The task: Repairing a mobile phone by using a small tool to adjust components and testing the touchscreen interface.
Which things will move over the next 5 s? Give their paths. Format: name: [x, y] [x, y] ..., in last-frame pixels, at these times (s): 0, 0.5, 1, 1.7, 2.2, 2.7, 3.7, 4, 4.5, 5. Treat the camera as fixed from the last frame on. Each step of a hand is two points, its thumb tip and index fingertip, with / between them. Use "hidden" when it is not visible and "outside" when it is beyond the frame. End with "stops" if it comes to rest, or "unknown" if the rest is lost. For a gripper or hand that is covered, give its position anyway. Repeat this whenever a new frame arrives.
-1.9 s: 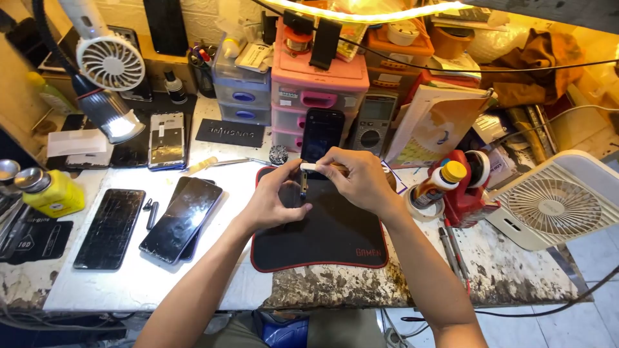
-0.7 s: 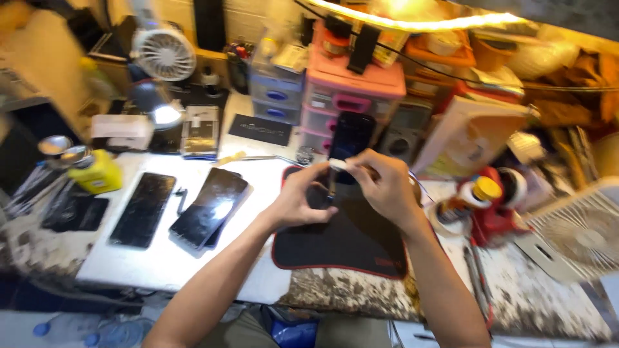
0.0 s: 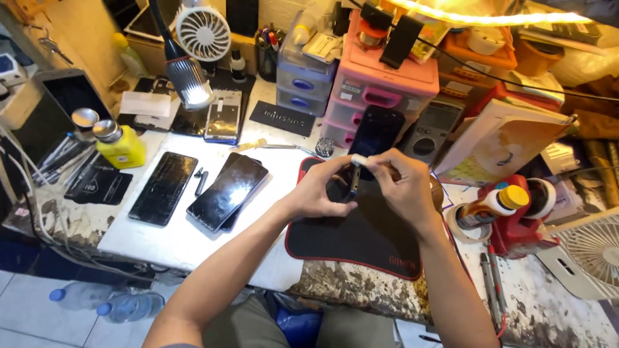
white toothbrush: [365, 161] [365, 159] [366, 155] [370, 150] [373, 169] [370, 178] [359, 185] [361, 186] [360, 189] [366, 192]
right hand: [366, 162]/[368, 167] [377, 158]/[375, 160] [379, 154]/[379, 158] [373, 151]/[371, 154] [376, 166]/[373, 166] [375, 177]/[371, 176] [364, 183]/[363, 187] [365, 183]/[364, 190] [364, 188]/[368, 192] [376, 192]/[373, 196]

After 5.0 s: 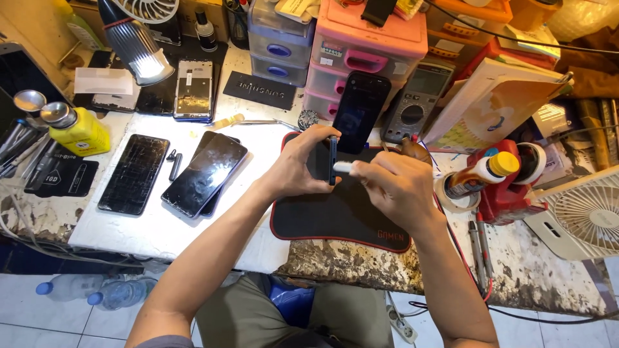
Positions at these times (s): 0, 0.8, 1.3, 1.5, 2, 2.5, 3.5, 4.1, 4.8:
dark blue smartphone: [332, 159] [331, 156] [331, 155] [331, 155] [332, 162] [337, 157] [333, 156] [296, 139] [220, 132]
white toothbrush: [349, 168] [344, 170] [339, 168] [342, 167] [350, 149] [360, 134] [367, 189] stops
left hand: [337, 183]/[342, 130] [334, 179]/[340, 126] [334, 179]/[338, 127] [334, 180]/[339, 127] [335, 183]/[342, 133] [336, 179]/[339, 131] [340, 179]/[335, 128] [316, 161]/[301, 114] [253, 143]/[220, 119]
right hand: [361, 167]/[357, 171] [354, 167]/[350, 174] [347, 167]/[345, 171] [349, 164]/[346, 168] [356, 147]/[353, 152] [367, 135]/[366, 134] [338, 138]/[335, 153] [301, 131]/[292, 111] [227, 142]/[213, 121]

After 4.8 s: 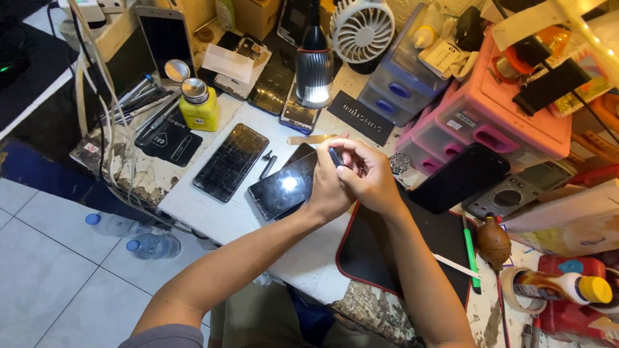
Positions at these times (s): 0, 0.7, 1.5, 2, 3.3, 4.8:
dark blue smartphone: [336, 159] [322, 146] [346, 168] [364, 195] [408, 214] [407, 192]
white toothbrush: [448, 263] [448, 263] [448, 263] [433, 253] [524, 224] [197, 89]
left hand: [359, 178]/[341, 147] [351, 169]/[329, 145] [363, 168]/[357, 154] [385, 216]/[383, 166] [419, 234]/[431, 190] [416, 211]/[414, 170]
right hand: [339, 170]/[334, 147] [329, 150]/[317, 130] [348, 169]/[344, 153] [434, 235]/[425, 227] [535, 239]/[524, 220] [223, 101]/[197, 83]

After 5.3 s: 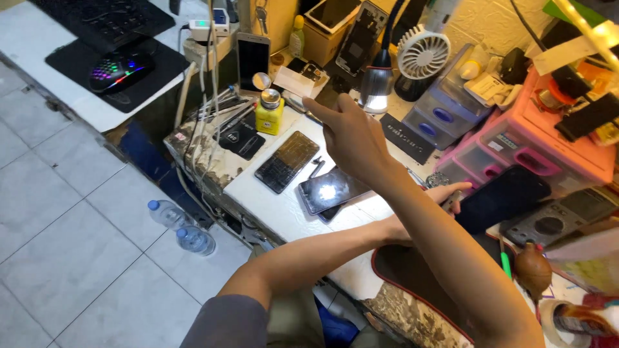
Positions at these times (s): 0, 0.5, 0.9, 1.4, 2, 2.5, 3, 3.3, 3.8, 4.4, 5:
dark blue smartphone: [451, 202] [452, 214] [447, 216] [444, 218] [449, 217] [449, 216] [449, 221] [450, 217] [449, 216] [457, 218] [451, 213]
white toothbrush: [303, 102] [489, 205] [481, 207] [479, 209] [492, 210] [487, 211] [479, 217] [488, 213] [490, 219] [489, 233] [493, 227]
left hand: [458, 223]/[468, 189] [462, 232]/[476, 194] [460, 232]/[478, 191] [456, 233]/[475, 192] [458, 232]/[477, 191] [459, 234]/[480, 194] [461, 238]/[484, 199] [458, 235]/[482, 198] [461, 233]/[482, 194] [465, 234]/[488, 195] [460, 230]/[477, 193]
right hand: [329, 120]/[307, 99] [507, 228]/[490, 207] [495, 234]/[479, 216] [494, 234]/[477, 218] [506, 235]/[491, 213] [500, 234]/[483, 215] [494, 241]/[477, 220] [501, 236]/[484, 213] [499, 237]/[480, 217] [490, 243]/[474, 221] [503, 246]/[492, 224]

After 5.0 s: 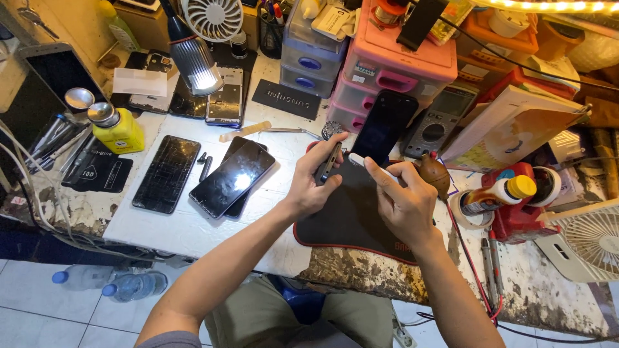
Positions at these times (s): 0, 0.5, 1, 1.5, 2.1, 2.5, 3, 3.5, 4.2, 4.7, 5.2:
dark blue smartphone: [330, 163] [330, 168] [330, 168] [331, 167] [326, 183] [319, 182] [304, 177] [297, 167] [294, 173] [299, 174] [298, 169]
white toothbrush: [364, 162] [355, 172] [357, 178] [352, 182] [370, 167] [349, 191] [365, 144] [337, 147] [329, 167] [323, 156] [317, 152]
left hand: [343, 176]/[345, 134] [346, 178]/[348, 135] [344, 176]/[348, 136] [344, 176]/[346, 136] [337, 191]/[344, 143] [329, 188]/[335, 141] [317, 181]/[312, 134] [308, 169]/[303, 126] [306, 174]/[303, 134] [307, 167]/[308, 137] [307, 166]/[305, 134]
right hand: [385, 174]/[365, 158] [367, 177]/[346, 168] [362, 182]/[345, 178] [359, 185]/[341, 183] [379, 171]/[361, 163] [355, 194]/[336, 191] [384, 154]/[366, 141] [358, 155]/[336, 152] [346, 170]/[327, 164] [349, 151]/[322, 147] [336, 151]/[314, 143]

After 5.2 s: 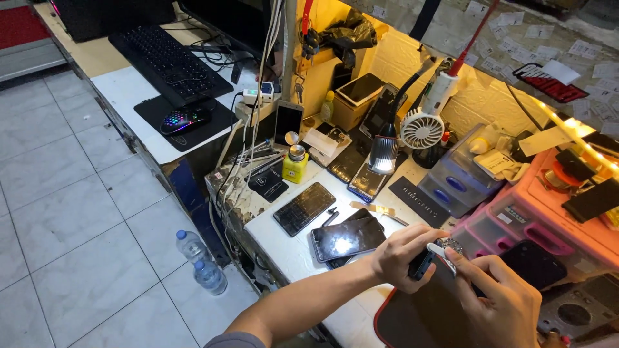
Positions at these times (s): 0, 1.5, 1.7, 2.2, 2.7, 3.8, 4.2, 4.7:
dark blue smartphone: [423, 262] [422, 247] [422, 246] [419, 243] [416, 242] [421, 249] stops
white toothbrush: [446, 258] [450, 253] [453, 254] [453, 254] [456, 247] [449, 252] [445, 270] [450, 257]
left hand: [431, 264]/[445, 237] [429, 252]/[440, 226] [429, 251]/[440, 225] [427, 247]/[437, 221] [428, 252]/[438, 220] [431, 257]/[446, 229] stops
right hand: [464, 266]/[448, 249] [467, 261]/[456, 245] [468, 261]/[459, 244] [476, 260]/[467, 241] [472, 257]/[459, 245] [465, 260]/[444, 250] [459, 275]/[444, 264] [469, 267]/[447, 256]

